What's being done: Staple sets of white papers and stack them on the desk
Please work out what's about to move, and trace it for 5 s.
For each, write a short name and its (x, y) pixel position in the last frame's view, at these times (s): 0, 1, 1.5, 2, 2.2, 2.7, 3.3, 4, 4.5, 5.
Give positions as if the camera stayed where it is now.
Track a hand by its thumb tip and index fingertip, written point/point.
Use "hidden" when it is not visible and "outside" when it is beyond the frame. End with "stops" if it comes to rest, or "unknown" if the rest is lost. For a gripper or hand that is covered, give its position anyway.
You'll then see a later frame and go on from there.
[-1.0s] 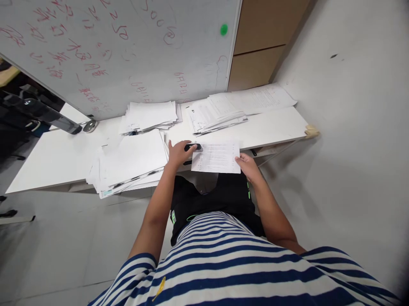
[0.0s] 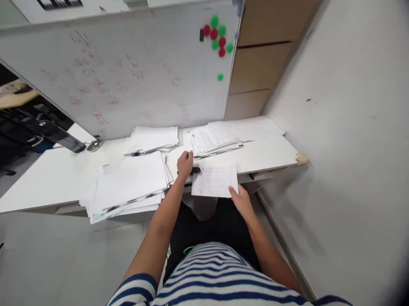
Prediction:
black stapler: (192, 170) (196, 175) (195, 174) (197, 178) (200, 174) stops
paper set with printed table: (215, 180) (243, 169) (237, 172) (194, 159) (171, 146) (157, 140) stops
left hand: (191, 154)/(191, 162) (199, 174)/(197, 169) (200, 174)/(197, 170) (202, 175)/(199, 169) (203, 176)/(199, 171) stops
right hand: (230, 188)/(228, 186) (263, 179)/(259, 179) (258, 184)/(255, 189) (210, 162)/(211, 163) (182, 145)/(184, 145) (195, 146)/(197, 139) (226, 141)/(227, 139) (231, 136)/(235, 125) (219, 139)/(227, 129) (222, 138)/(223, 133)

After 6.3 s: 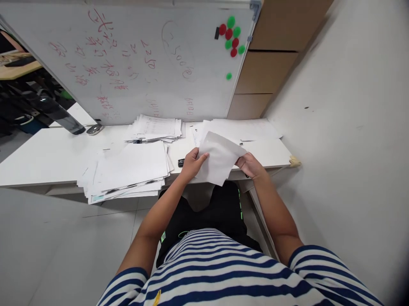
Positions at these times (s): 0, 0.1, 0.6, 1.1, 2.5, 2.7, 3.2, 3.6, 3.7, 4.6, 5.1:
black stapler: (182, 162) (182, 162) (182, 162) (182, 162) (192, 161) (192, 161) (192, 164) (195, 164) (192, 162) stops
plain white paper set: (219, 156) (218, 156) (219, 151) (214, 154) (231, 179) (229, 176) (213, 178) (216, 175) stops
left hand: (207, 153)/(204, 155) (205, 153)/(200, 159) (207, 155)/(205, 149) (204, 155)/(204, 154) (194, 164)/(190, 155) (192, 164)/(190, 158) (193, 167)/(192, 161) (200, 149)/(198, 150) (204, 149)/(201, 149) (203, 153)/(201, 152) (204, 153)/(202, 152)
right hand: (238, 148)/(231, 151) (242, 150)/(229, 152) (235, 156)/(234, 155) (214, 159)/(214, 155) (239, 187)/(238, 185) (239, 186)/(238, 184) (227, 184)/(225, 181) (230, 179)/(229, 177) (231, 178)/(229, 178) (232, 181)/(230, 180) (232, 188)/(232, 193)

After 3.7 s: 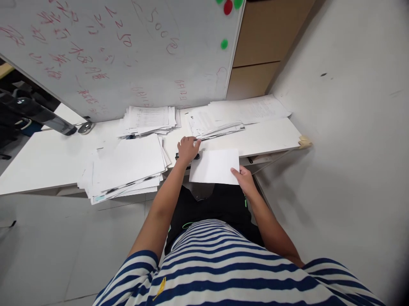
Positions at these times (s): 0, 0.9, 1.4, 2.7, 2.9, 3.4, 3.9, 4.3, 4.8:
plain white paper set: (215, 166) (216, 166) (216, 166) (217, 163) (219, 162) (234, 157) (176, 130) (153, 120) (155, 119)
left hand: (200, 140)/(197, 140) (199, 143)/(198, 142) (201, 144)/(199, 142) (190, 146)/(189, 146) (186, 151)/(184, 154) stops
right hand: (231, 169)/(229, 168) (232, 171)/(230, 170) (233, 179)/(232, 184) (237, 172)/(236, 179) (241, 169)/(238, 175) (254, 169)/(252, 176) (196, 134)/(200, 138) (163, 119)/(166, 121) (216, 119)/(221, 113)

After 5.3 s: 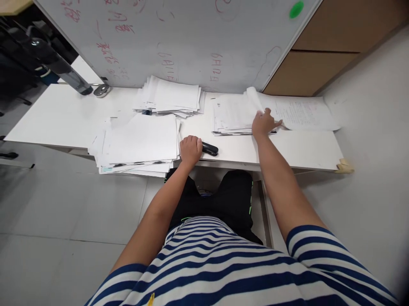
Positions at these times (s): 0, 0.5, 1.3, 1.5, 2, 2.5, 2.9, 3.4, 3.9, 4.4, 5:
plain white paper set: (254, 101) (256, 98) (253, 104) (254, 101) (277, 84) (237, 162) (241, 146) (260, 140) (268, 138) (251, 139) (247, 138)
left hand: (199, 140)/(199, 142) (199, 140)/(198, 141) (200, 139)/(198, 142) (200, 139)/(198, 142) (200, 139)/(198, 141) (220, 150)/(220, 141) (233, 146)/(224, 137) (255, 141)/(250, 138) (258, 139)/(252, 139) (241, 138)/(237, 143) (241, 138)/(237, 142)
right hand: (261, 111)/(266, 108) (262, 110)/(268, 96) (257, 111)/(261, 113) (260, 110)/(261, 113) (271, 99)/(267, 103) (264, 151)/(262, 163) (258, 158)/(253, 147) (268, 147)/(266, 143) (275, 149)/(269, 147) (256, 149)/(251, 152) (257, 149)/(255, 145)

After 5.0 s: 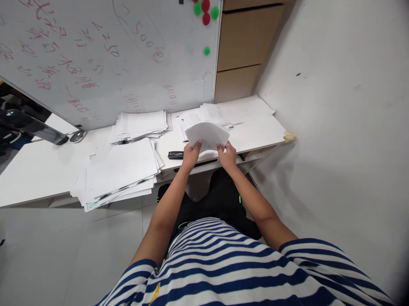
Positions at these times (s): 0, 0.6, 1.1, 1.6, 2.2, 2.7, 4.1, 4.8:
black stapler: (178, 155) (178, 155) (178, 155) (185, 154) (186, 155) (180, 157) (186, 155) (186, 156)
plain white paper set: (207, 137) (208, 135) (219, 156) (213, 167) (208, 164) (209, 164) (224, 159) (218, 140)
left hand: (201, 138)/(202, 142) (202, 140)/(203, 143) (207, 155)/(199, 150) (185, 156)/(185, 151) (189, 143)/(189, 141) (196, 142)/(194, 137) (181, 148)/(182, 155) (181, 149)/(182, 155)
right hand: (218, 143)/(217, 141) (220, 148)/(224, 143) (231, 171)/(232, 168) (228, 175)/(227, 172) (225, 167)/(223, 166) (225, 171)/(223, 171) (244, 168)/(243, 167) (235, 155)/(235, 155)

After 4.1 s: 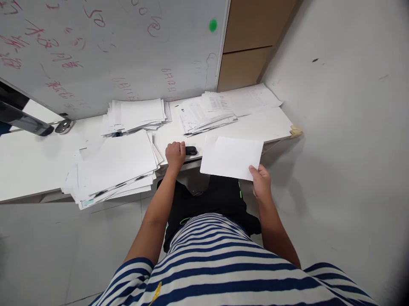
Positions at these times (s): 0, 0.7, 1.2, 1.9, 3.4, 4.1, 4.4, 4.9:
black stapler: (187, 150) (188, 151) (189, 152) (188, 151) (189, 152) (182, 152) stops
plain white paper set: (231, 157) (227, 137) (146, 114) (138, 112) stops
paper set with printed text: hidden hidden hidden hidden hidden (206, 140) (209, 165) (209, 159)
left hand: (183, 143)/(183, 151) (182, 144)/(183, 151) (183, 145)/(184, 150) (182, 144)/(183, 150) (182, 144)/(183, 150) (187, 147)/(180, 134) (193, 164)/(189, 167) (194, 163)/(197, 166)
right hand: (250, 166)/(248, 164) (241, 152)/(241, 152) (161, 111)/(165, 115) (211, 113)/(218, 105) unknown

